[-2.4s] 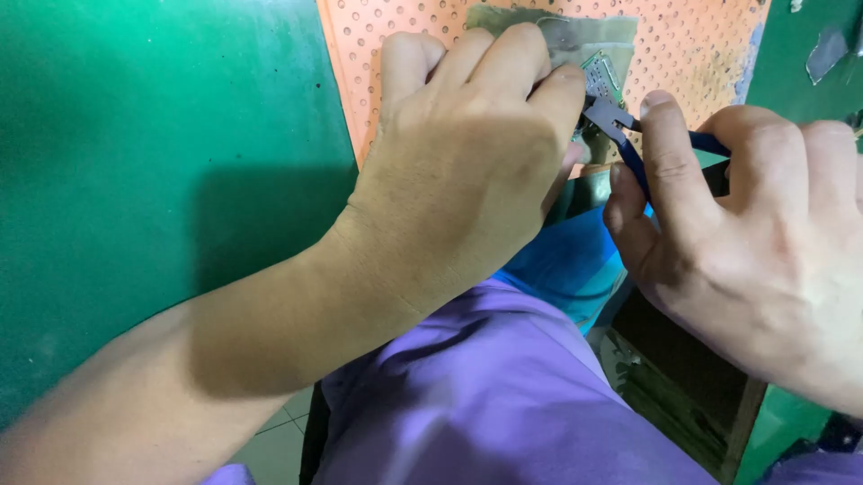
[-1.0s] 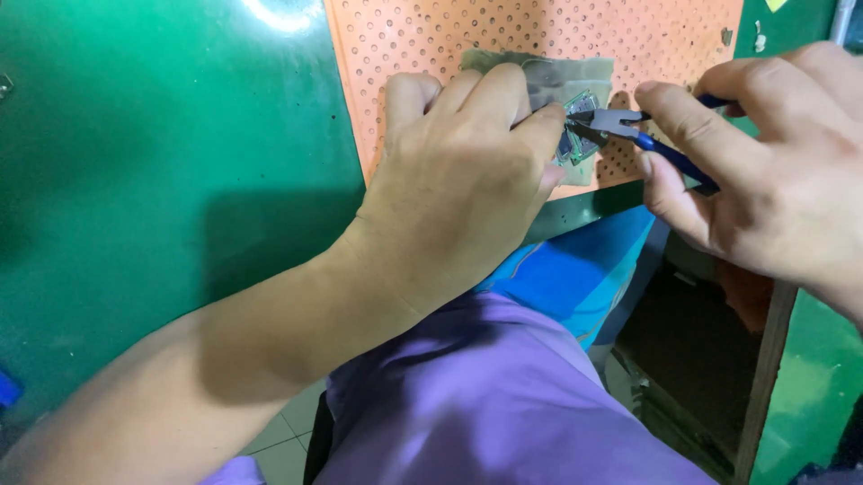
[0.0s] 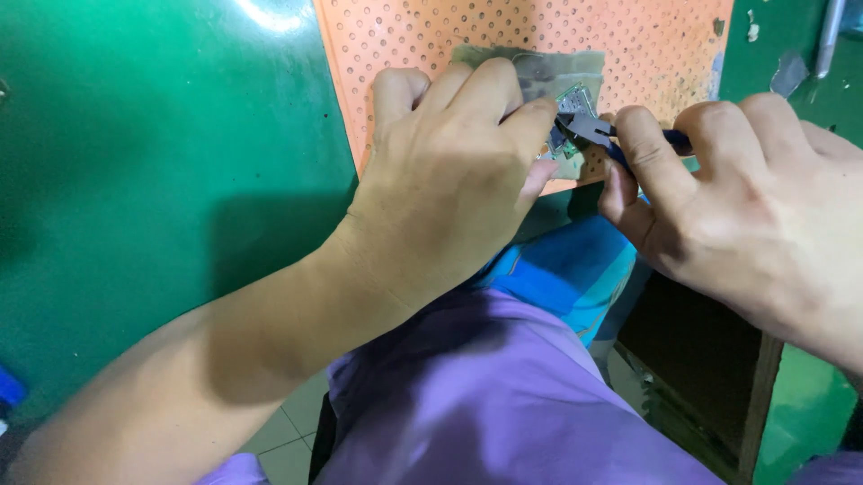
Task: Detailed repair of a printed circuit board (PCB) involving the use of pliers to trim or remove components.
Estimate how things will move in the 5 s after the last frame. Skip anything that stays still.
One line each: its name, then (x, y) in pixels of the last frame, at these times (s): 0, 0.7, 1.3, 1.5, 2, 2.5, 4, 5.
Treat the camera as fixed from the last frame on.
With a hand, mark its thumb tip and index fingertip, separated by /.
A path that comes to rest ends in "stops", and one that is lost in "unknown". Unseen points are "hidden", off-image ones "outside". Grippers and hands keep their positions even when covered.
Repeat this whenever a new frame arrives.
blue-handled cutting pliers: (607, 136) (614, 171) (587, 160) (578, 163) (577, 166) (589, 164) (592, 148) (588, 143)
small green circuit board: (569, 124) (568, 124) (572, 102) (564, 109) (568, 111) (577, 114) (532, 153) (531, 155)
grey-green square pad: (550, 77) (550, 77) (550, 77) (550, 77) (550, 77) (550, 77) (542, 185) (543, 188)
left hand: (546, 170)/(537, 119) (587, 152)/(608, 117) (577, 135)/(596, 102) (555, 141)/(576, 124) (552, 140)/(572, 129) (564, 149)/(554, 151) (526, 191)/(505, 131) (533, 179)/(509, 123)
right hand: (608, 148)/(633, 119) (626, 197)/(605, 128) (617, 202)/(588, 130) (615, 207)/(576, 138) (618, 212)/(574, 140) (627, 215)/(586, 139) (592, 174)/(609, 120) (594, 159)/(598, 113)

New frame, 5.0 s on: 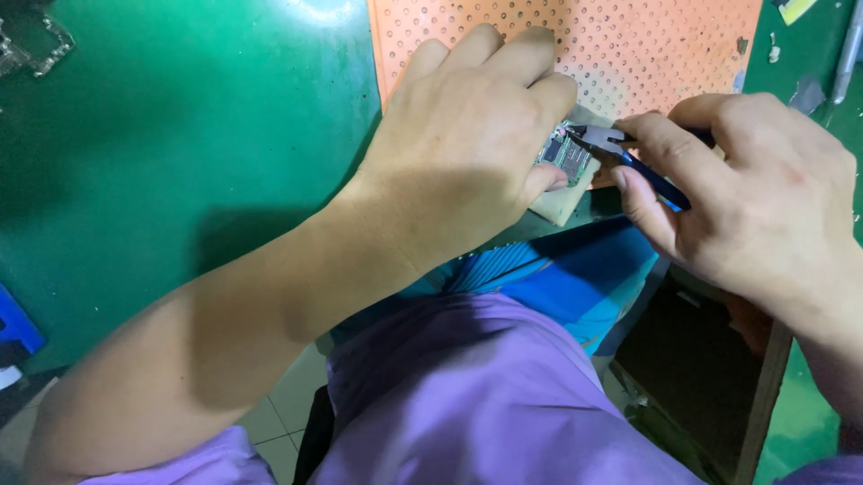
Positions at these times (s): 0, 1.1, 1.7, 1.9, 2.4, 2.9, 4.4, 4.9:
blue-handled cutting pliers: (618, 147) (690, 143) (861, 105) outside (768, 132) (703, 164) (773, 208) (808, 165)
small green circuit board: (562, 154) (568, 149) (560, 152) (557, 150) (582, 163) (620, 169) (658, 248) (688, 216)
left hand: (562, 178)/(544, 120) (552, 183)/(559, 103) (534, 166)/(557, 115) (517, 155)/(614, 72) (541, 190)/(675, 83) (629, 209)/(672, 92) (667, 214)/(634, 225) (681, 238)/(721, 131)
right hand: (622, 164)/(630, 119) (690, 158)/(689, 125) (820, 131)/outside (845, 131)/outside (706, 154)/(762, 112) (642, 222)/(656, 169) (714, 231)/(714, 187) (753, 210)/(764, 136)

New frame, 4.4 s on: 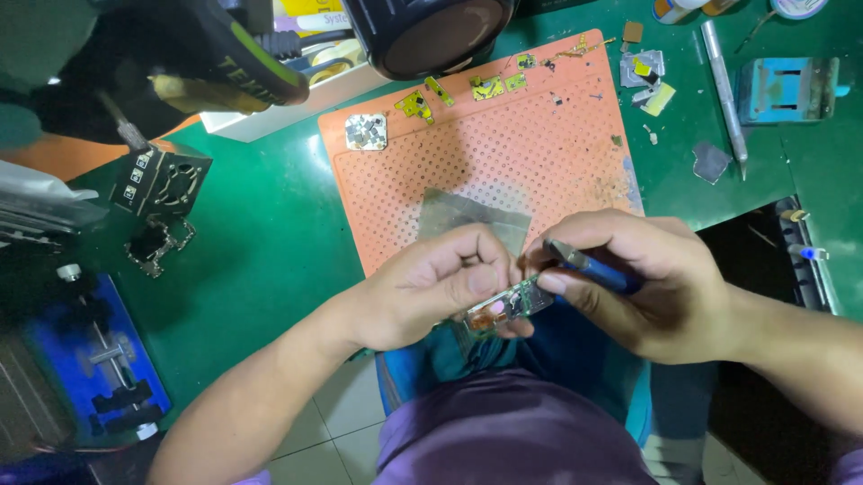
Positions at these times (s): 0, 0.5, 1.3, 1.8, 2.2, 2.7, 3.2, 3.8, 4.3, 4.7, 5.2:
blue-handled cutting pliers: (588, 265) (602, 232) (547, 274) (540, 268) (543, 275) (550, 255) (567, 210) (552, 226) (558, 210) (529, 229) (524, 231)
small green circuit board: (508, 304) (498, 280) (483, 272) (494, 273) (493, 272) (510, 272) (522, 270) (481, 244) (469, 239) (473, 244) (479, 249)
left hand: (492, 281)/(500, 289) (480, 296)/(521, 221) (469, 300)/(483, 215) (483, 294)/(497, 218) (488, 301)/(488, 223) (482, 283)/(464, 240) (511, 292)/(515, 238) (414, 236)/(460, 230) (424, 233)/(489, 178) (475, 276)/(450, 219) (476, 275)/(467, 226)
right hand: (551, 287)/(540, 256) (574, 269)/(567, 217) (555, 307)/(541, 235) (537, 297)/(540, 226) (538, 297)/(548, 247) (533, 276)/(542, 222) (545, 230)/(562, 184) (546, 250)/(539, 210) (560, 226)/(550, 181) (526, 242)/(534, 203) (517, 243)/(532, 208)

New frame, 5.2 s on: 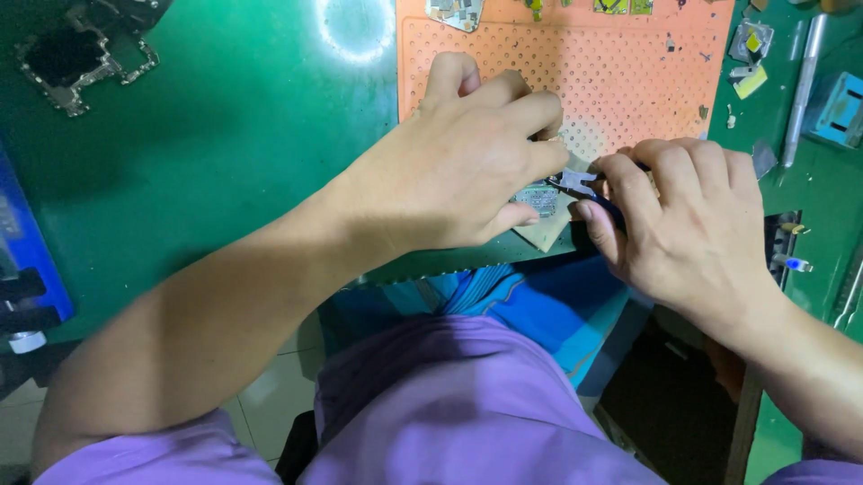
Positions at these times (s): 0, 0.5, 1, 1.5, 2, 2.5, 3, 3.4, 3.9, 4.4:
blue-handled cutting pliers: (591, 189) (586, 185) (584, 182) (589, 175) (720, 176) (808, 203) (775, 216) (830, 180) outside outside
small green circuit board: (538, 197) (541, 197) (549, 181) (552, 186) (544, 186) (568, 181) stops
left hand: (530, 225)/(544, 166) (533, 220)/(542, 164) (534, 216)/(532, 180) (533, 199)/(530, 178) (547, 213)/(581, 144) (580, 122)/(584, 119) (587, 131)/(577, 125) (611, 119)/(589, 129) (750, 135)/(725, 153) (859, 199)/(848, 161)
right hand: (579, 200)/(608, 165) (575, 194)/(619, 178) (571, 192)/(623, 182) (579, 192)/(627, 179) (698, 180)/(755, 197) (832, 223)/(771, 203) (781, 233)/(751, 198) (856, 196)/(773, 187) outside/(820, 180) outside

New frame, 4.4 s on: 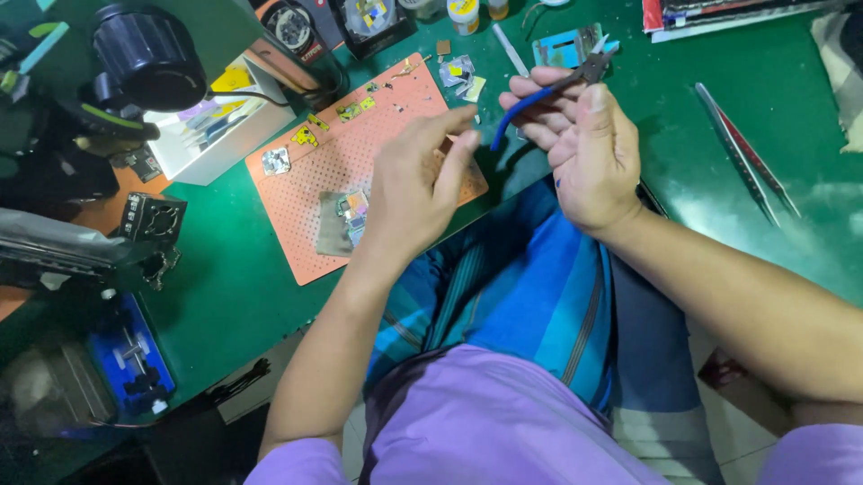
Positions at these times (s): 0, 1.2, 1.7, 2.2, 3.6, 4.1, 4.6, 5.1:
blue-handled cutting pliers: (566, 86) (522, 113) (505, 156) (441, 184) (390, 232) (418, 238) (405, 228) (412, 174)
small green circuit board: (355, 216) (355, 216) (355, 216) (355, 216) (337, 199) (331, 201) (339, 198) (343, 203)
left hand: (472, 137)/(476, 115) (455, 192)/(471, 166) (478, 250)/(457, 220) (309, 188)/(317, 181) (346, 222)/(324, 176) (338, 224)/(319, 178) (346, 229)/(330, 169) (318, 207)/(306, 170)
right hand: (602, 95)/(542, 74) (538, 107)/(502, 107) (536, 136)/(463, 151) (435, 195)/(438, 213) (389, 240)/(387, 210) (413, 248)/(422, 221) (401, 240)/(406, 212) (389, 220)/(395, 192)

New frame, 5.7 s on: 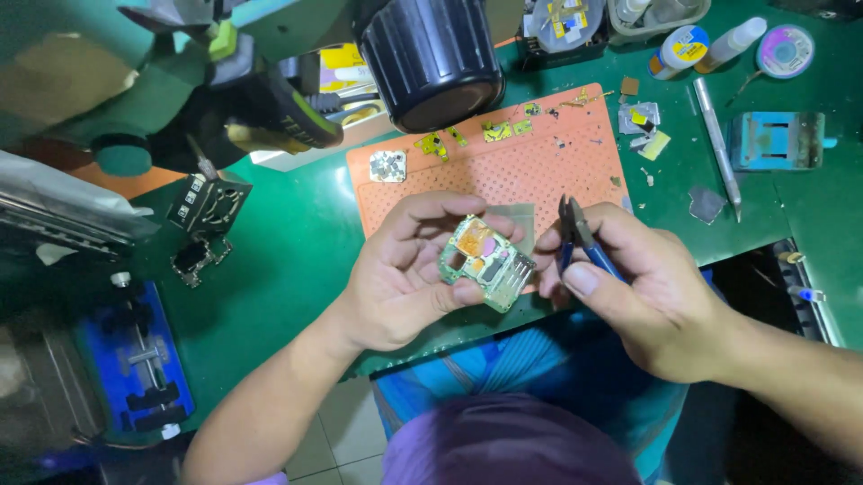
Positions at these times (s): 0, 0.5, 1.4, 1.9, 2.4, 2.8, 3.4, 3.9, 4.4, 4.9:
blue-handled cutting pliers: (578, 238) (565, 251) (562, 257) (561, 261) (558, 260) (553, 257) (551, 258) (580, 245) (568, 253) (558, 260)
left hand: (476, 294)/(475, 211) (451, 271)/(468, 187) (473, 291)/(480, 204) (468, 290)/(481, 202) (480, 290)/(473, 208) (493, 293)/(465, 214) (498, 293)/(477, 218) (488, 298)/(475, 211) (493, 301)/(479, 244) (500, 317)/(482, 228)
right hand: (573, 271)/(545, 250) (567, 277)/(565, 217) (558, 282)/(563, 224) (556, 284)/(566, 230) (555, 280)/(567, 231) (542, 276)/(560, 228) (544, 274)/(562, 237) (571, 267)/(597, 209) (559, 276)/(569, 223) (549, 278)/(569, 232)

